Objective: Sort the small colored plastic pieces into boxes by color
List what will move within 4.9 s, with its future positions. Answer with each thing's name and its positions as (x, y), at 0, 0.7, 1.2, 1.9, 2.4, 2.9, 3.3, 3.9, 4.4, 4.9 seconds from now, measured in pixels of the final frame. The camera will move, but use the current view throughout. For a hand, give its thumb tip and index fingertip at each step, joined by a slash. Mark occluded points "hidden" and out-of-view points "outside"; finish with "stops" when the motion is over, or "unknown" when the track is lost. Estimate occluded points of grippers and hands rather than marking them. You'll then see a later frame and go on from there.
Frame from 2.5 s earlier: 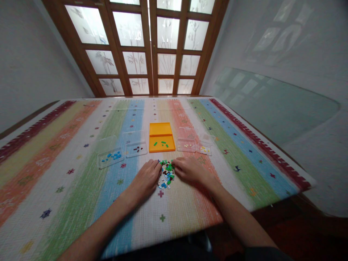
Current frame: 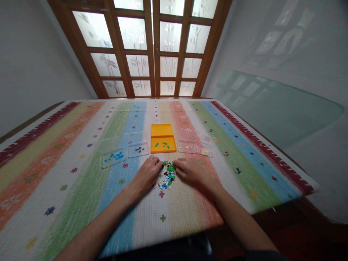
small blue plastic piece: hidden hidden hidden hidden hidden hidden (120, 148) (112, 154) (110, 154) hidden
left hand: (155, 169)/(164, 169) (155, 171)/(162, 172) (157, 171)/(161, 172) (155, 173)/(161, 175) (156, 173)/(161, 175) (155, 172)/(160, 174) (118, 150)/(119, 150) (112, 156)/(112, 158) (109, 158)/(113, 154) (127, 155)/(131, 152)

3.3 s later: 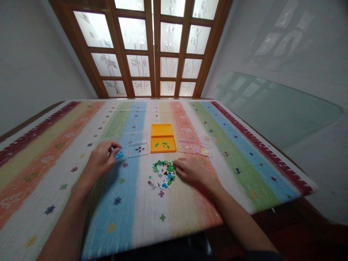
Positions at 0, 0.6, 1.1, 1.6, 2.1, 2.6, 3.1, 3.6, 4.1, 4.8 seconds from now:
small blue plastic piece: (120, 148) (112, 154) (110, 154) hidden hidden hidden hidden hidden hidden hidden
small blue plastic piece: hidden hidden hidden hidden hidden hidden hidden hidden (148, 162) (107, 155)
left hand: (118, 149)/(119, 150) (112, 155)/(112, 157) (109, 157)/(113, 154) (127, 155)/(131, 152) (159, 168)/(163, 167) (162, 166)/(162, 168) (161, 166)/(163, 166) (162, 165)/(162, 169) (146, 162)/(146, 163) (106, 157)/(106, 157)

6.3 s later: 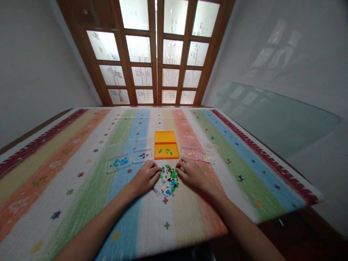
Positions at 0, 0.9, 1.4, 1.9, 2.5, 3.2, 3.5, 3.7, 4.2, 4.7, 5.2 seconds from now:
small green plastic piece: hidden hidden hidden hidden hidden hidden hidden (168, 164) (164, 149) hidden hidden
left hand: (161, 172)/(163, 172) (154, 169)/(157, 170) (152, 171)/(154, 172) (154, 173)/(156, 175) (151, 174)/(155, 176) stops
right hand: (177, 169)/(176, 172) (176, 152)/(173, 152) (177, 166)/(172, 165) (172, 167)/(167, 171) (173, 168)/(168, 171) (172, 166)/(168, 169) (171, 165)/(168, 167) (170, 164)/(168, 165) (165, 151)/(163, 151) (170, 149)/(164, 148) (172, 168)/(164, 170)

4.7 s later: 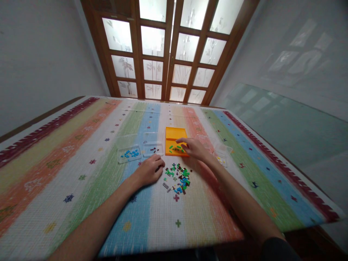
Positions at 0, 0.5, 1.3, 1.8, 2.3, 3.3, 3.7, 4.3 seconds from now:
small green plastic piece: hidden hidden (175, 163) (173, 159) (174, 146) hidden hidden hidden
right hand: (182, 146)/(175, 144) (182, 165)/(174, 166) (177, 163)/(174, 165) (174, 161)/(173, 161) (176, 145)/(175, 147) (175, 174)/(172, 173) (172, 176)/(172, 175) (172, 172)/(169, 174)

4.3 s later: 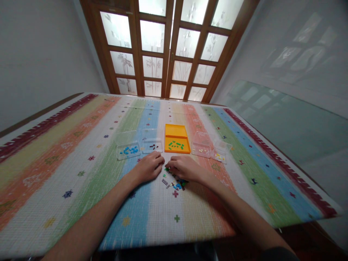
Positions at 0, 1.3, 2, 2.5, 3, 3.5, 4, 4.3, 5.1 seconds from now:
small green plastic piece: (168, 168) (176, 141) hidden hidden hidden hidden hidden hidden hidden
right hand: (171, 169)/(169, 170) (177, 143)/(175, 143) (178, 141)/(173, 140) (182, 142)/(175, 142) (188, 151)/(183, 152) (188, 170)/(184, 170) (188, 172)/(183, 169) (188, 172)/(184, 170) (188, 172)/(186, 173)

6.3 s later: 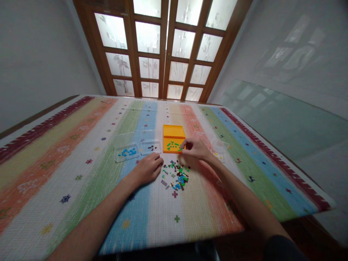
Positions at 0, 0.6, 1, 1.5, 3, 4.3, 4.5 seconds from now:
small green plastic piece: (181, 150) (176, 147) (176, 143) hidden hidden hidden hidden
small green plastic piece: hidden hidden hidden hidden (171, 165) (176, 143) (173, 144)
right hand: (182, 151)/(182, 150) (177, 148)/(176, 148) (178, 144)/(174, 144) (178, 141)/(176, 141) (175, 166)/(171, 168) (177, 144)/(176, 145) (175, 144)/(174, 145)

